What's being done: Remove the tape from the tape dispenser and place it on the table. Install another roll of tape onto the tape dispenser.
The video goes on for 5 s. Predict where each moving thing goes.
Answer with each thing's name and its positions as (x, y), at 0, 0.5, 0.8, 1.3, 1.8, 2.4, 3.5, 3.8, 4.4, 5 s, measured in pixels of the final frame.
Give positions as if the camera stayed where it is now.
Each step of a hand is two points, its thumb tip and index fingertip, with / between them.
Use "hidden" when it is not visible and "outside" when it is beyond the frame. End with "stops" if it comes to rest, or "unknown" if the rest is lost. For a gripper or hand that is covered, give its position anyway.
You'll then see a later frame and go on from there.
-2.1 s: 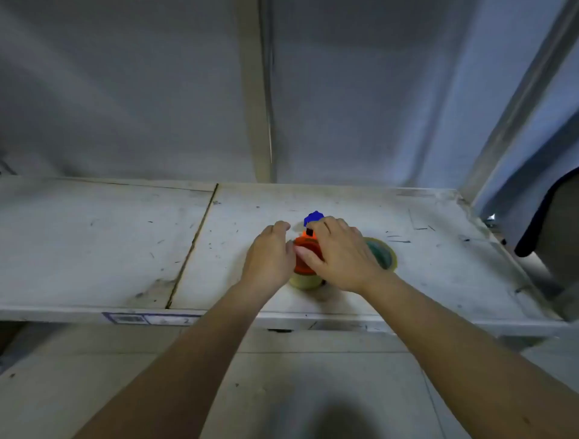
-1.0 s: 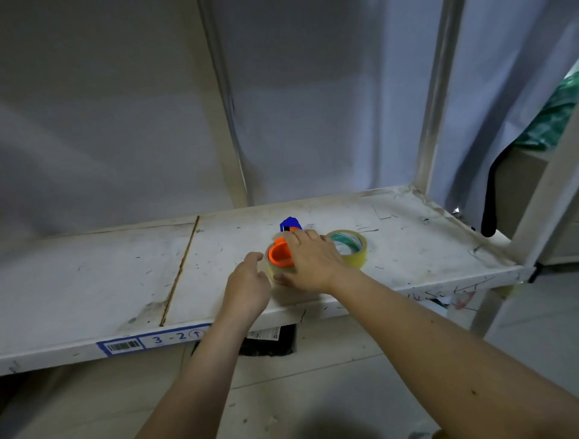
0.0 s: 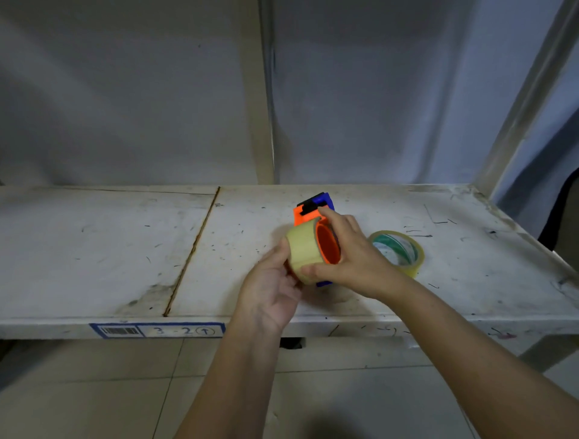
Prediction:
orange and blue tape dispenser: (314, 235) (314, 241) (309, 256) (287, 271) (308, 256) (306, 263) (298, 283) (305, 276) (302, 259) (303, 255)
pale tape roll with patterned core: (312, 250) (310, 256) (302, 261) (311, 244) (450, 234) (460, 262) stops
yellow tape roll with green core: (394, 255) (394, 255) (394, 255) (394, 255) (394, 255) (390, 257) (294, 243) (298, 242) (309, 243) (316, 254)
left hand: (285, 240)/(299, 240) (280, 238)/(296, 240) (274, 239)/(285, 244) (248, 252)/(258, 252) (273, 262)/(275, 254) (276, 254)/(276, 242) (277, 273)/(285, 262) (316, 279)/(286, 244) (326, 273)/(284, 225) (322, 272)/(298, 228)
right hand: (300, 270)/(315, 206) (303, 283)/(307, 221) (300, 295)/(294, 223) (304, 265)/(302, 210) (420, 231)/(474, 203) (375, 246)/(388, 242) (293, 258)/(294, 247) (298, 251)/(299, 244) (317, 240)/(318, 248) (310, 252)/(317, 236)

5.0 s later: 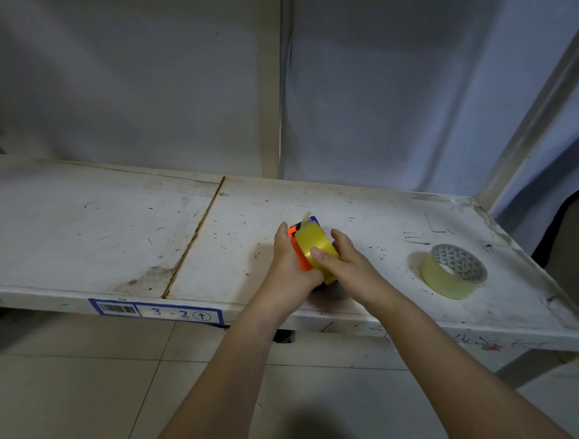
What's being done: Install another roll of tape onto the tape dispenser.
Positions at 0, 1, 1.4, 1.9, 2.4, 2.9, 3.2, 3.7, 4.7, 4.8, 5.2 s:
orange and blue tape dispenser: (306, 250) (313, 240) (314, 252) (323, 273) (326, 265) (336, 268) (331, 268) (330, 271) (338, 276) stops
yellow tape roll with green core: (318, 251) (309, 253) (311, 263) (311, 262) (319, 265) (331, 262) (329, 264) (325, 266) (330, 282) stops
left hand: (322, 269)/(302, 224) (315, 245)/(311, 224) (315, 256)/(311, 228) (327, 263)/(304, 237) (326, 278)/(299, 240) (325, 268)/(309, 230) (308, 273)/(299, 235) (289, 274)/(292, 233) (342, 277)/(331, 249) stops
right hand: (312, 248)/(320, 233) (303, 268)/(311, 215) (319, 240)/(325, 248) (323, 239)/(330, 252) (341, 232)/(348, 245) (335, 232)/(344, 247) (345, 235)/(358, 247) (349, 255)/(354, 260) (356, 257)/(365, 266) (356, 256)/(367, 265) (364, 261)/(375, 268)

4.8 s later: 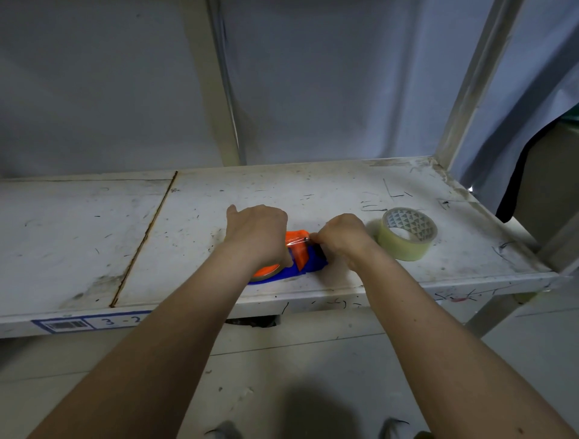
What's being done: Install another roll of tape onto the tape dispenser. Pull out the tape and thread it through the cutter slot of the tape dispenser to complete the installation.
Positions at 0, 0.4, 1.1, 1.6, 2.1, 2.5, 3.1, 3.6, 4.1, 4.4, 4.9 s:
orange and blue tape dispenser: (289, 257) (288, 259) (281, 248) (272, 240) (274, 228) (277, 237) (286, 251) (278, 254) (280, 254) (280, 253) (263, 230)
yellow tape roll with green core: (264, 267) (262, 268) (252, 257) (251, 258) (246, 236) (247, 241) (234, 233) (238, 237) (239, 238) (239, 238) (242, 245)
left hand: (293, 257)/(280, 231) (292, 257)/(280, 228) (288, 248)/(273, 216) (272, 241)/(268, 224) (270, 238)/(257, 198) (274, 244)/(260, 206) (295, 269)/(277, 241) (308, 265)/(295, 241) (308, 265)/(296, 240) (309, 265)/(297, 239) (290, 227)/(286, 201)
right hand: (309, 233)/(320, 241) (319, 237)/(330, 243) (334, 227)/(340, 234) (326, 196)/(329, 197) (333, 194)/(333, 197) (337, 209)/(330, 209) (342, 240)/(339, 247) (344, 240)/(338, 243) (351, 242)/(344, 245) (353, 241)/(346, 242) (320, 202)/(322, 208)

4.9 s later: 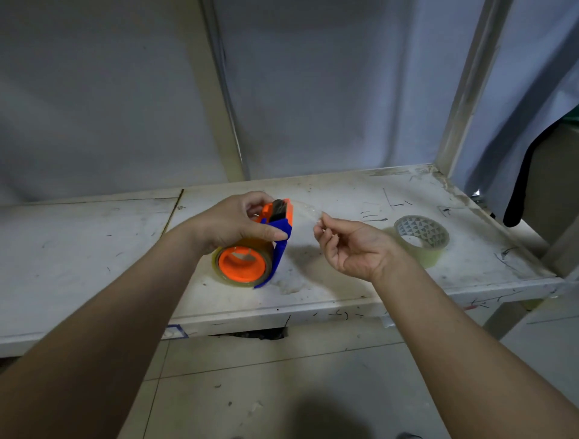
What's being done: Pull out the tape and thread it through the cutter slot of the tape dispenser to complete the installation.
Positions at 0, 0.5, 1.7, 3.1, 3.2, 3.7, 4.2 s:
orange and blue tape dispenser: (262, 245) (255, 242) (265, 254) (264, 244) (268, 243) (312, 236) (316, 237)
yellow tape roll with green core: (242, 261) (236, 258) (257, 282) (258, 271) (264, 271) (309, 258) (314, 253)
left hand: (287, 242)/(284, 216) (289, 240)/(278, 204) (269, 221)/(275, 213) (279, 196)/(272, 212) (279, 194)/(275, 215) (289, 233)/(286, 222) (292, 236)/(287, 224)
right hand: (317, 217)/(318, 223) (319, 201)/(318, 205) (288, 235)/(282, 221) (269, 264)/(281, 228) (272, 257)/(286, 224) (322, 235)/(333, 235) (322, 229)/(335, 238)

